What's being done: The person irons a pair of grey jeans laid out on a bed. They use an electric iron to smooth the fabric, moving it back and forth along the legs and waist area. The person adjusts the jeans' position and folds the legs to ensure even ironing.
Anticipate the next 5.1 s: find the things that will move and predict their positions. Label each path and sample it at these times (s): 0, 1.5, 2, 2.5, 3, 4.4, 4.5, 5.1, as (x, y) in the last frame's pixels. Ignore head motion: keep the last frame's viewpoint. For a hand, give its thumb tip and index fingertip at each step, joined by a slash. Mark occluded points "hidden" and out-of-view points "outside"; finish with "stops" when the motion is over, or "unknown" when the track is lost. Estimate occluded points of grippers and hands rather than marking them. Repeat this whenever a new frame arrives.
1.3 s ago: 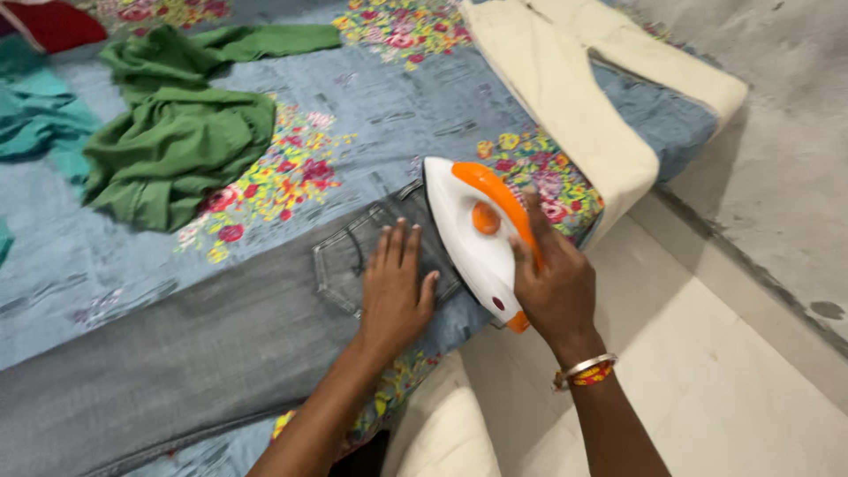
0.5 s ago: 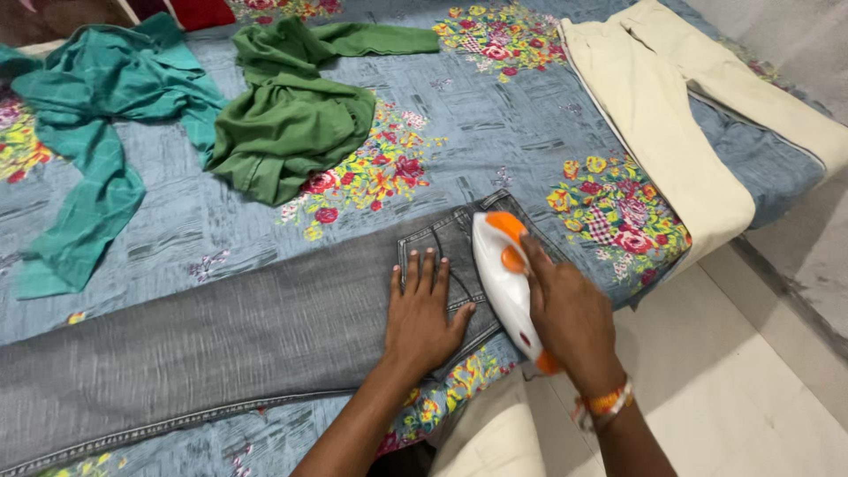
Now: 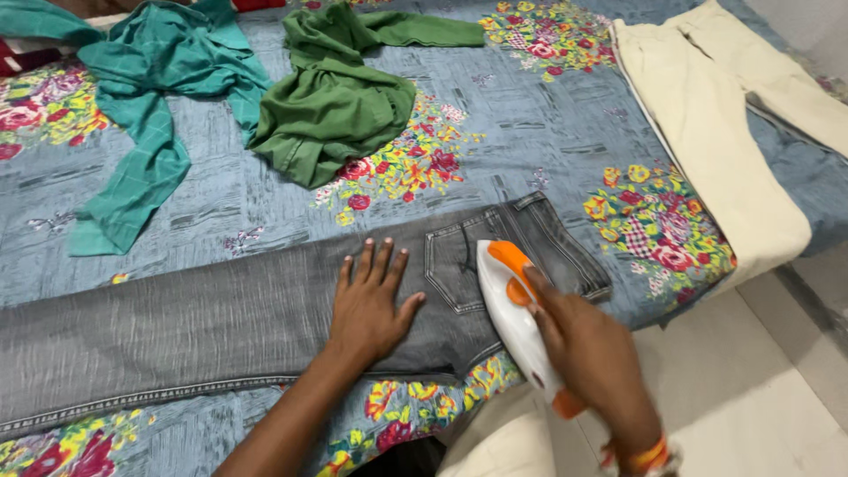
white and orange electric iron: (529, 322) (410, 282) (454, 281) (367, 267) (414, 244) (376, 287) (375, 285) (293, 319)
left hand: (425, 295)/(405, 247) (356, 308)/(331, 259) (347, 303)/(309, 260) (303, 298)/(267, 240) (309, 302)/(279, 246) (190, 336)/(164, 290) (190, 334)/(161, 292) (175, 339)/(158, 301)
right hand: (535, 312)/(530, 268) (416, 282)/(393, 231) (482, 278)/(433, 241) (372, 246)/(365, 238) (426, 221)/(417, 212) (388, 269)/(376, 253) (382, 267)/(370, 251) (308, 295)/(293, 284)

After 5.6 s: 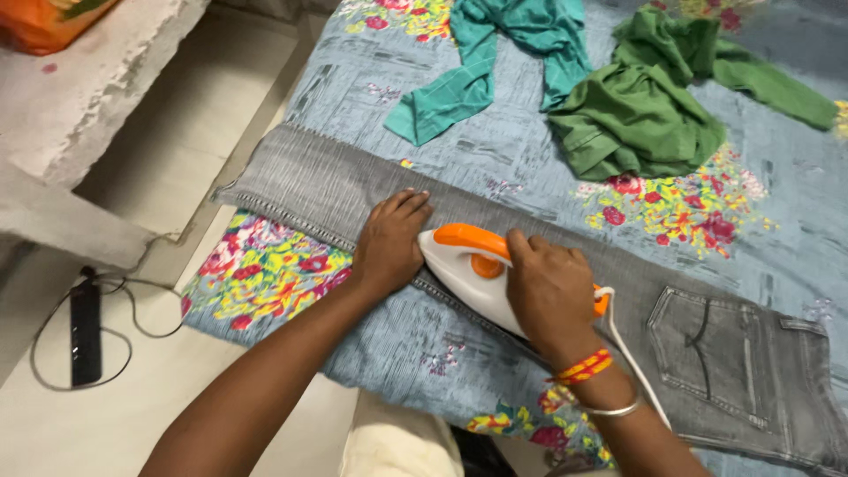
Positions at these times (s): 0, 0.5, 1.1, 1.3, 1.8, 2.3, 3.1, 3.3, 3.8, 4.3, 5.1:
white and orange electric iron: (501, 276) (575, 345) (644, 399) (602, 365) (622, 386) (739, 413) (678, 380) (686, 344) (730, 389) (782, 395) outside
left hand: (414, 237)/(427, 208) (431, 250)/(441, 224) (448, 268)/(450, 225) (511, 290)/(516, 250) (510, 298)/(525, 262) (528, 311)/(545, 273) (608, 351)/(619, 302) (601, 344)/(613, 290) (597, 348)/(612, 303) (728, 382)/(746, 330) (716, 385)/(737, 344)
right hand: (520, 262)/(516, 255) (603, 336)/(597, 317) (670, 390)/(669, 368) (631, 354)/(629, 344) (647, 376)/(654, 351) (754, 454)/outside (697, 377)/(722, 329) (703, 330)/(728, 286) (744, 386)/(764, 335) (797, 384)/(841, 346) outside

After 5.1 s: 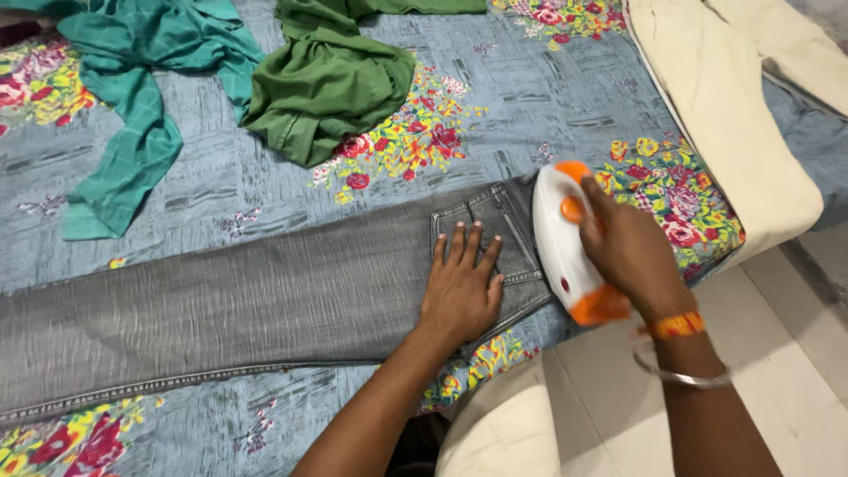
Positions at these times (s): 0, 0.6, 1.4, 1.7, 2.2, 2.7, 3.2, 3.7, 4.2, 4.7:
white and orange electric iron: (576, 241) (553, 249) (522, 250) (511, 294) (500, 316) (474, 306) (457, 295) (451, 283) (461, 294) (399, 266)
left hand: (500, 278)/(496, 236) (495, 279)/(479, 233) (473, 278)/(462, 233) (433, 281)/(418, 239) (422, 275)/(400, 233) (421, 275)/(399, 234) (411, 273)/(398, 236) (414, 279)/(399, 244) (337, 311)/(340, 271) (303, 298)/(279, 257)
right hand: (586, 216)/(584, 174) (559, 231)/(545, 185) (516, 219)/(515, 179) (505, 269)/(501, 223) (499, 290)/(494, 245) (472, 279)/(469, 235) (447, 270)/(444, 225) (445, 257)/(442, 212) (468, 282)/(444, 230) (394, 266)/(391, 229)

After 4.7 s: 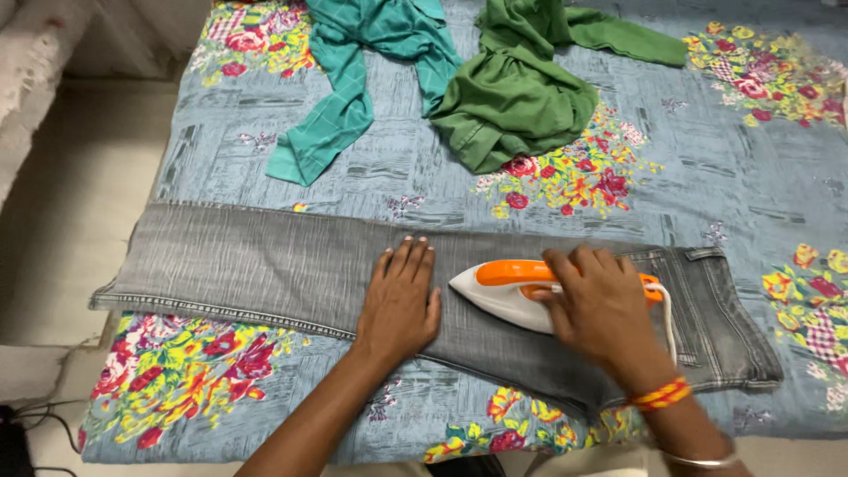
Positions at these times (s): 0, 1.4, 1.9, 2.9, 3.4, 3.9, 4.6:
white and orange electric iron: (546, 295) (491, 352) (381, 334) (467, 356) (366, 307) (484, 356) (547, 405)
left hand: (437, 291)/(429, 246) (307, 285)/(310, 254) (282, 293)/(294, 268) (278, 307)/(265, 271) (273, 307)/(260, 277) (296, 324)/(300, 296) (481, 343)/(461, 288)
right hand: (540, 294)/(551, 258) (470, 338)/(503, 319) (354, 327)/(389, 312) (497, 351)/(450, 296) (374, 293)/(345, 251) (494, 341)/(486, 286) (551, 383)/(554, 317)

